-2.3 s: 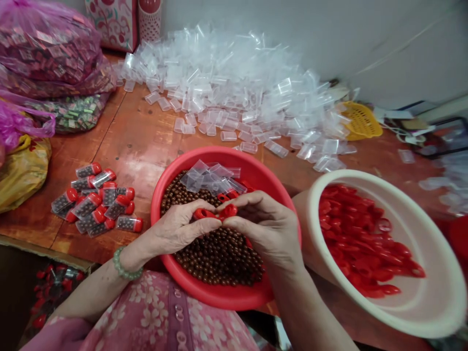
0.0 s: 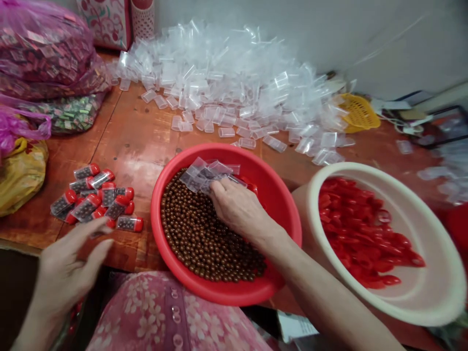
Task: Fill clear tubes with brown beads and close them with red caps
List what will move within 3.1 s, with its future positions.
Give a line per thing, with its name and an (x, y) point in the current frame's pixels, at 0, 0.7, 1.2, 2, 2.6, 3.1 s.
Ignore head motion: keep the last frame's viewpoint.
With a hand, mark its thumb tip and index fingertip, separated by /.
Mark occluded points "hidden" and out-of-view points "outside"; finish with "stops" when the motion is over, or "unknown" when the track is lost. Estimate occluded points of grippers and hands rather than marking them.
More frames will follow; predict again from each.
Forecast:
clear tube: hidden (203, 197) (201, 204) (195, 223) (211, 228) (204, 232)
red cap: hidden hidden hidden (256, 231) (245, 229) (240, 232)
right hand: (215, 194)/(211, 195) (208, 208)/(192, 195) (197, 237)/(185, 231) (219, 225)/(203, 213) (244, 236)/(245, 232) (246, 229)/(241, 234)

